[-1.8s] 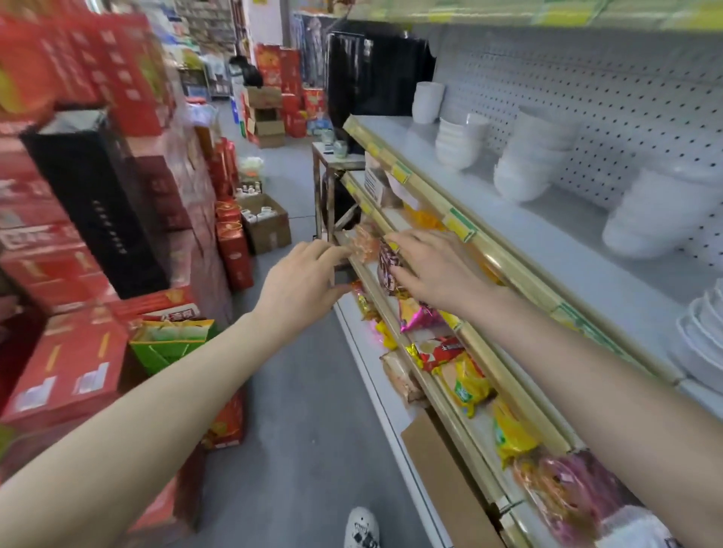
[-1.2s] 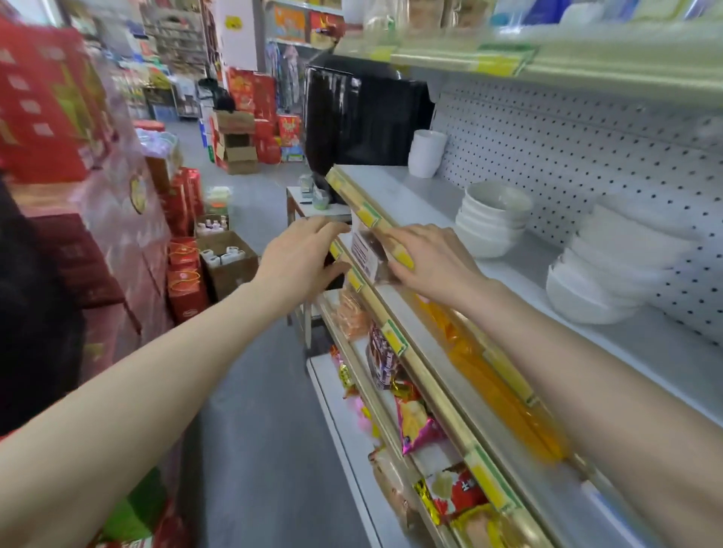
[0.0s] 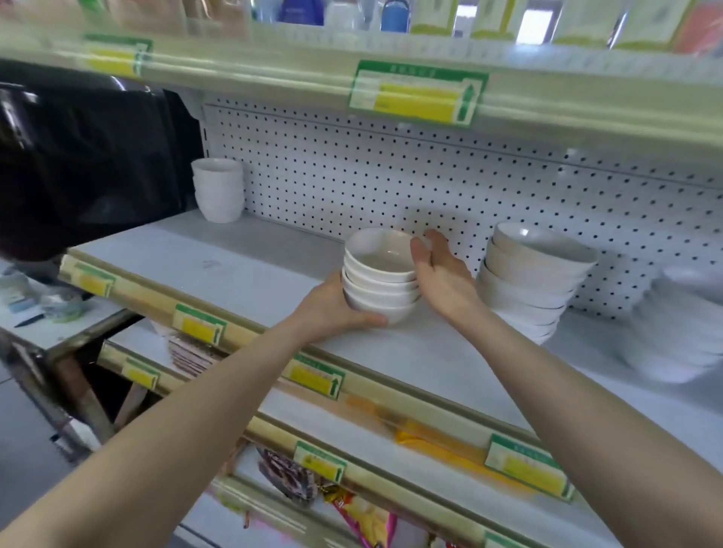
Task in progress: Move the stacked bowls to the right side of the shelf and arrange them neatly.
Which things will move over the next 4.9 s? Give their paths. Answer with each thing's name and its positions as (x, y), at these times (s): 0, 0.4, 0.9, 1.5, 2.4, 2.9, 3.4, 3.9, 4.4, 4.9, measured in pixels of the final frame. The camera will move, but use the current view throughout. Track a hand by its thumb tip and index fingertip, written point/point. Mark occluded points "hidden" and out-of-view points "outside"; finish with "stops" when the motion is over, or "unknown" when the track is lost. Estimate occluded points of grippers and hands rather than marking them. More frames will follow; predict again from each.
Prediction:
stack of four cream bowls: (383, 275) (381, 274) (396, 274) (628, 422) hidden hidden outside outside outside outside
left hand: (384, 321)/(365, 275) (388, 326)/(372, 280) (397, 334)/(386, 282) (617, 531)/(587, 405) unknown
right hand: (418, 241)/(424, 233) (424, 245)/(415, 250) (450, 243)/(436, 251) outside/(716, 406) unknown

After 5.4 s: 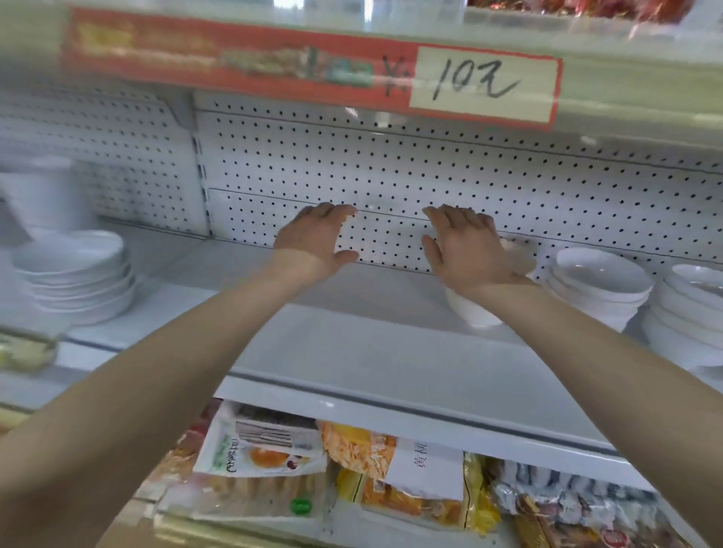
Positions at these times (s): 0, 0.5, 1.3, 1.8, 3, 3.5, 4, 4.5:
tall stack of six white bowls: (45, 198) (45, 198) (45, 198) (45, 198) (28, 205) (32, 207) (14, 246) (51, 333)
left hand: (357, 250)/(351, 207) (52, 239)/(36, 181) outside outside outside outside outside outside
right hand: (429, 243)/(435, 233) (131, 223)/(138, 191) outside outside outside outside outside outside

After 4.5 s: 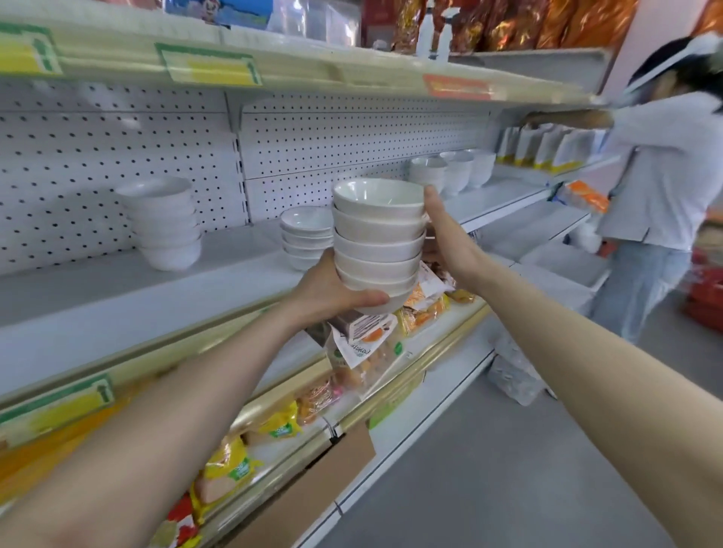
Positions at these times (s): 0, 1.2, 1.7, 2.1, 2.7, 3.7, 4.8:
tall stack of six white bowls: (378, 242) (438, 177) (416, 169) (417, 163) (411, 167) (413, 167) (416, 174)
left hand: (390, 299)/(373, 250) (446, 212)/(424, 192) (422, 199)/(399, 182) (424, 187)/(408, 174) (418, 192)/(401, 178) (414, 195)/(398, 180) (364, 162)/(347, 147)
right hand: (427, 186)/(395, 200) (459, 147)/(435, 159) (423, 139)/(408, 151) (416, 131)/(403, 146) (406, 142)/(405, 157) (408, 144)/(401, 159) (381, 142)/(367, 131)

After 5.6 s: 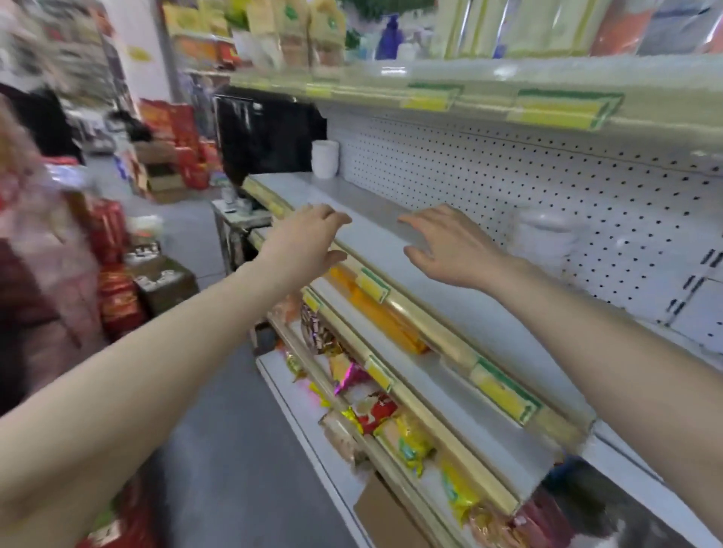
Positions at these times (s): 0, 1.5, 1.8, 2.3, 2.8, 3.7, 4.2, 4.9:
short stack of small white bowls: (324, 158) (324, 158) (324, 158) (323, 157) (326, 160) (319, 154) (327, 170) (389, 264)
left hand: (346, 253)/(348, 214) (279, 171)/(281, 155) (295, 170)/(296, 155) (313, 173)/(314, 168) (321, 174)/(322, 164) (305, 171)/(327, 166) (306, 196)/(338, 184) (343, 298)/(410, 282)
right hand: (407, 246)/(402, 215) (307, 162)/(310, 152) (314, 152)/(324, 141) (316, 146)/(338, 143) (311, 148)/(333, 140) (298, 139)/(328, 131) (304, 152)/(340, 144) (357, 227)/(416, 227)

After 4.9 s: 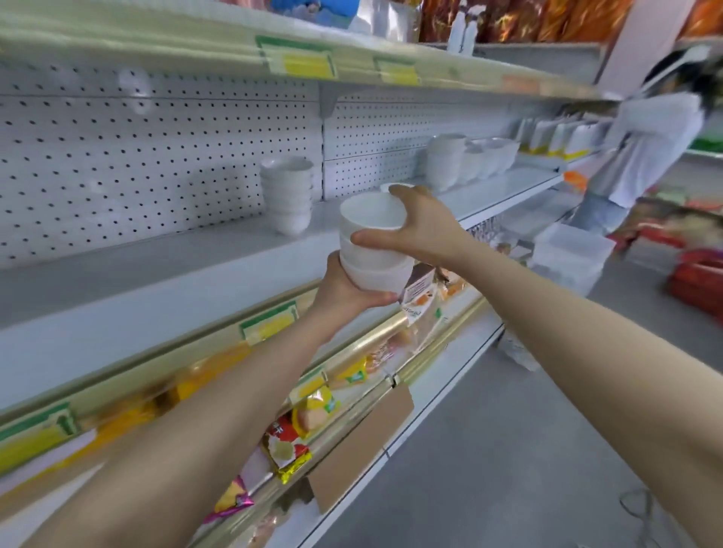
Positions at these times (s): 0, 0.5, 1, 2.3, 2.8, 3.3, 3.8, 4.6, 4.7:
short stack of small white bowls: (375, 243) (470, 206) (488, 183) (420, 173) stops
left hand: (398, 295)/(356, 254) (477, 249)/(460, 220) (496, 216)/(473, 193) (433, 194)/(404, 184) (430, 190)/(405, 177) (424, 194)/(402, 183) (432, 177)/(423, 168) (391, 197)/(370, 179) (374, 197)/(347, 183)
right hand: (356, 235)/(385, 194) (459, 197)/(479, 171) (485, 174)/(494, 153) (425, 168)/(417, 148) (417, 166)/(413, 150) (418, 164)/(414, 151) (437, 147)/(428, 137) (407, 152)/(390, 137) (389, 153)/(372, 137)

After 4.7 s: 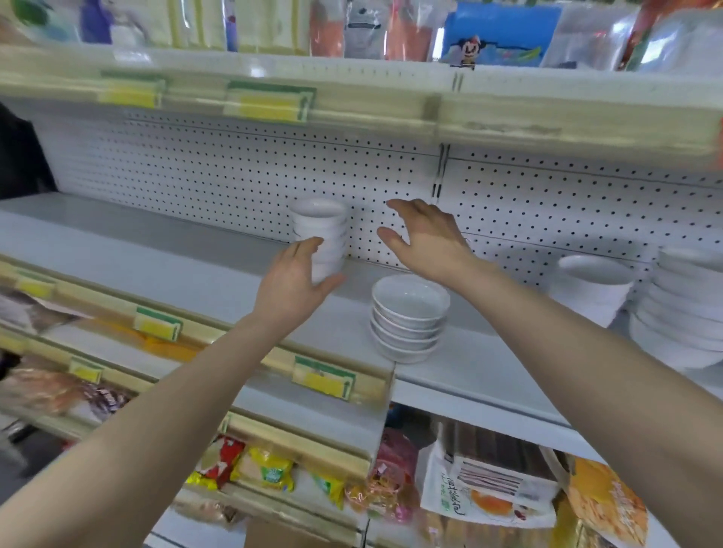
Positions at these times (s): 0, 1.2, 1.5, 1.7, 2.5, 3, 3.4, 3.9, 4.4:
stack of five thin-rimmed white bowls: (320, 235) (319, 237) (316, 238) (309, 236) (293, 296) (443, 402) (541, 350) (547, 309) (526, 288)
left hand: (339, 276)/(315, 244) (314, 277)/(323, 251) (308, 274)/(318, 247) (298, 274)/(310, 247) (283, 366)/(295, 308) (445, 505)/(434, 410) (552, 438)/(516, 356) (561, 372)/(523, 320) (539, 330)/(501, 306)
right hand: (383, 227)/(391, 202) (291, 228)/(335, 211) (288, 228)/(331, 211) (279, 223)/(332, 199) (232, 291)/(308, 255) (400, 407)/(479, 375) (515, 346)/(579, 298) (537, 309)/(577, 256) (538, 285)/(542, 238)

